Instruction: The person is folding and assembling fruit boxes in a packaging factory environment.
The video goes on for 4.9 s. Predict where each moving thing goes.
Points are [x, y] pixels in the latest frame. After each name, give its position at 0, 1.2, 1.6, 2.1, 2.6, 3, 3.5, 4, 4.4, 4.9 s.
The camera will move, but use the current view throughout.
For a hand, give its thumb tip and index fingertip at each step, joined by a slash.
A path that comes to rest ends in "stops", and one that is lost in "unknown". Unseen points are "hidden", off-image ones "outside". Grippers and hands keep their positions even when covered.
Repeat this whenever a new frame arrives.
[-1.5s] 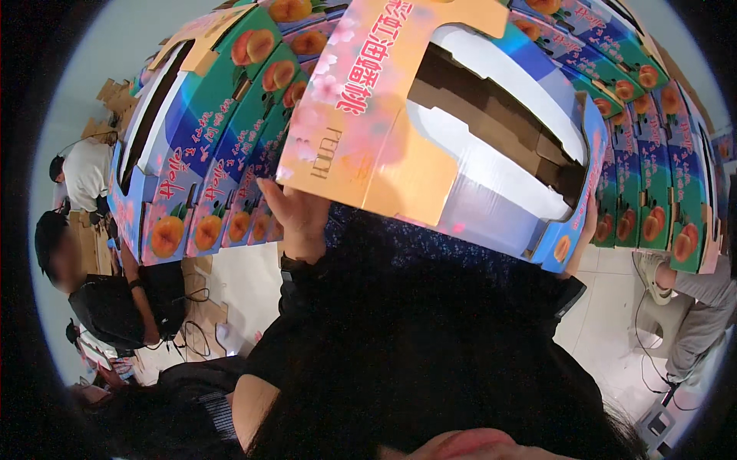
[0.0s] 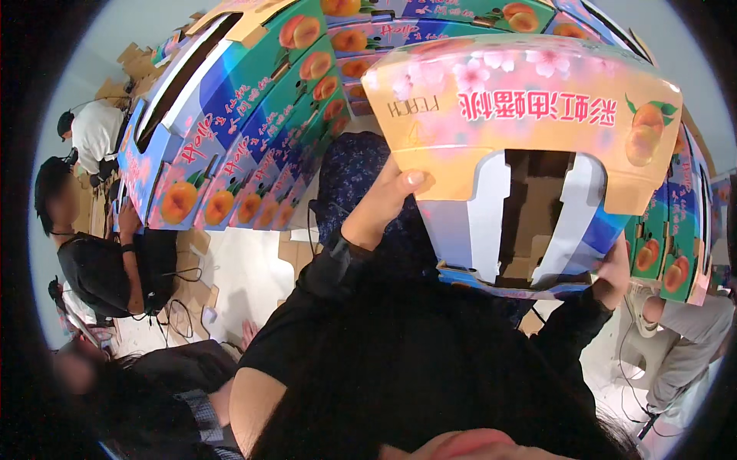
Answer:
colorful peach-print cardboard box: [524, 167] [558, 154] [539, 144] [553, 156] [663, 45] [619, 17] [611, 15] [614, 21] stops
left hand: [417, 172]/[431, 130] [473, 249]/[468, 175] [459, 221]/[447, 165] [459, 223]/[444, 155] [391, 131]/[422, 135] [411, 134]/[437, 142] [418, 137]/[440, 144] stops
right hand: [599, 262]/[603, 205] [597, 228]/[591, 201] [574, 225]/[569, 199] [605, 234]/[596, 206] [701, 159]/[693, 141] [684, 70]/[669, 66] [675, 62]/[661, 64] [636, 115]/[627, 112] [500, 180]/[503, 171] [554, 92]/[571, 80]

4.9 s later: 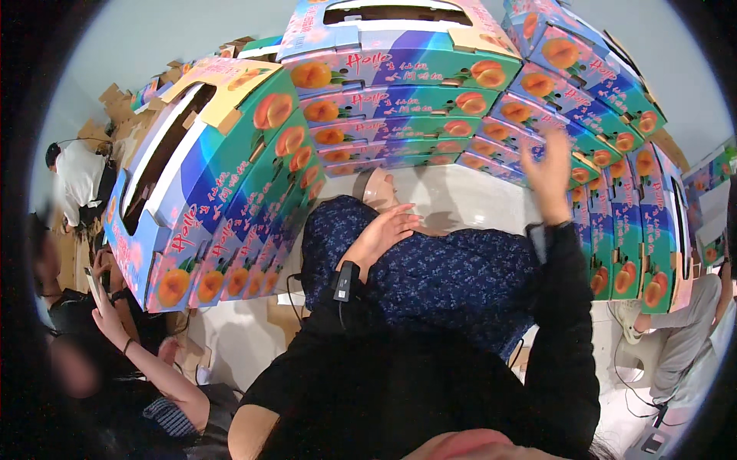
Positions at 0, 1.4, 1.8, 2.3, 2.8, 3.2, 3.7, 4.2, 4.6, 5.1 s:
right hand: [522, 143]/[539, 128] [588, 39]/[599, 33] [591, 41]/[602, 35] [594, 37]/[592, 33] [590, 43]/[589, 35] [612, 60]/[623, 49] [628, 96]/[649, 93] [627, 89]/[658, 82] [561, 64]/[591, 39] [555, 51]/[591, 43]

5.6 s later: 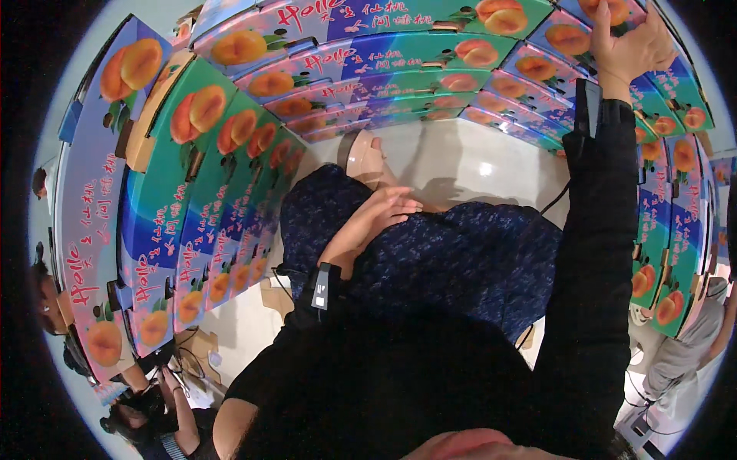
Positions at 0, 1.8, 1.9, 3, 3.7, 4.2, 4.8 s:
colorful peach-print cardboard box: [639, 40] [669, 73] stops
colorful peach-print cardboard box: [101, 195] [99, 209] [99, 207] [209, 194] [463, 175] [446, 189] [475, 203]
left hand: [394, 196]/[409, 192] [131, 368]/[117, 380] [129, 364]/[114, 373] [197, 418]/[151, 377] [317, 311]/[326, 272] [338, 321]/[333, 271] [292, 303]/[320, 254]
right hand: [604, 4]/[652, 6] [95, 109]/[150, 14] [96, 103]/[155, 9] [651, 234]/[617, 119] [636, 271]/[641, 219] [572, 264]/[565, 216] [569, 247]/[573, 222]

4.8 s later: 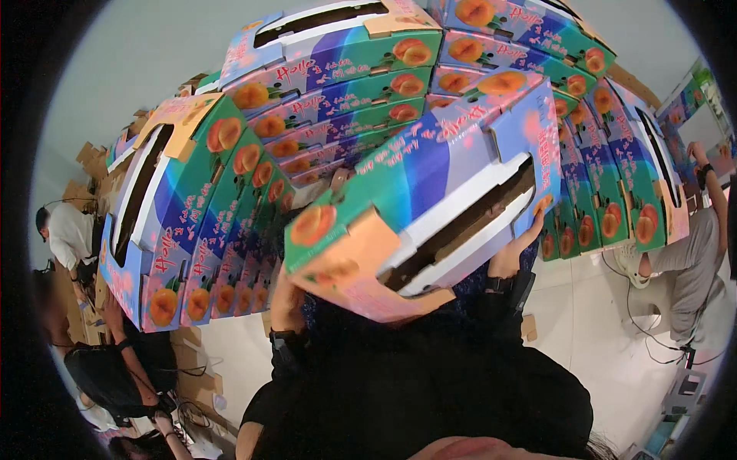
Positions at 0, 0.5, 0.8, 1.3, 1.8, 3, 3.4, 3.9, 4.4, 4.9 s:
colorful peach-print cardboard box: [432, 195] [434, 204] [425, 206] [396, 195] [404, 168] [393, 164] [345, 144] [367, 156] [368, 161] [380, 158]
left hand: [290, 283]/[312, 251] [341, 320]/[328, 216] [328, 307]/[323, 229] [313, 293]/[323, 251] [328, 286]/[320, 230] [361, 281]/[361, 238] [412, 263]/[403, 222] [271, 285]/[277, 212] [283, 245]/[289, 220] [311, 253]/[312, 216]
right hand: [527, 213]/[526, 195] [515, 208]/[534, 196] [542, 201]/[527, 175] [494, 203]/[456, 197] [474, 255]/[469, 195] [517, 229]/[495, 190] [483, 236]/[460, 215] [494, 232]/[479, 215] [502, 233]/[484, 214] [514, 226]/[498, 211]

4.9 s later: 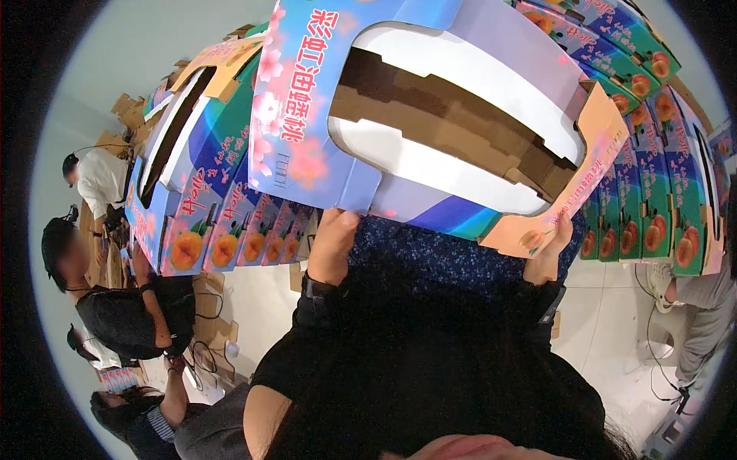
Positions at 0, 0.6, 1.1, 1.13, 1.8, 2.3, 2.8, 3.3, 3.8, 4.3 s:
colorful peach-print cardboard box: [438, 118] [436, 120] [437, 124] [439, 126] [454, 109] [488, 128] [730, 188] [721, 204] [692, 176] [693, 181]
left hand: [352, 206]/[358, 170] [367, 198]/[367, 164] [323, 199]/[342, 163] [320, 200]/[341, 162] [314, 202]/[340, 163] [420, 230]/[426, 205] [459, 181]/[455, 124] [439, 174]/[442, 158] [429, 179]/[436, 169] [443, 193]/[448, 185]
right hand: [562, 215]/[549, 196] [561, 209]/[547, 192] [596, 237]/[565, 204] [605, 248]/[573, 207] [584, 240]/[564, 219] [593, 246]/[580, 232] [681, 327]/[698, 278] [716, 285]/[714, 261] [710, 252]/[701, 237] [708, 258]/[704, 244]

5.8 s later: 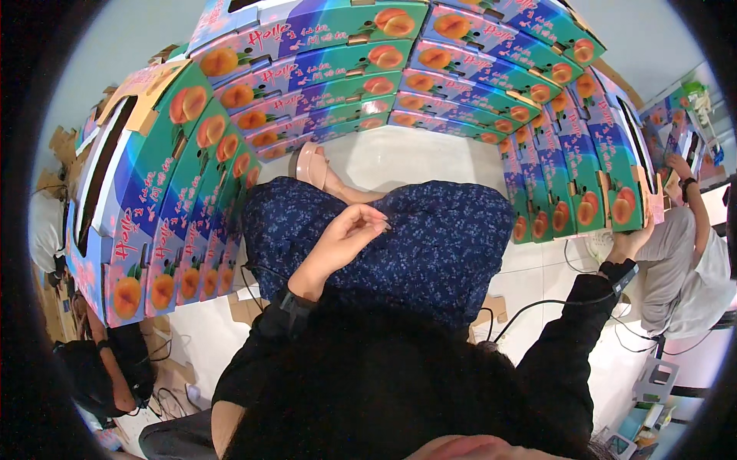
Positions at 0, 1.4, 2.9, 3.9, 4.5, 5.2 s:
colorful peach-print cardboard box: [132, 184] [132, 184] [132, 193] [127, 189] [140, 202] [148, 204]
left hand: [380, 228]/[383, 218] [169, 250]/[134, 280] [126, 305]/[110, 319] [119, 294]/[101, 320] [112, 352]/[109, 351] [123, 346]/[104, 360]
right hand: [650, 212]/[639, 193] [424, 120]/[423, 74] [190, 145]/[155, 116] [197, 135]/[192, 60] [233, 149]/[221, 99] [241, 210]/[243, 132]

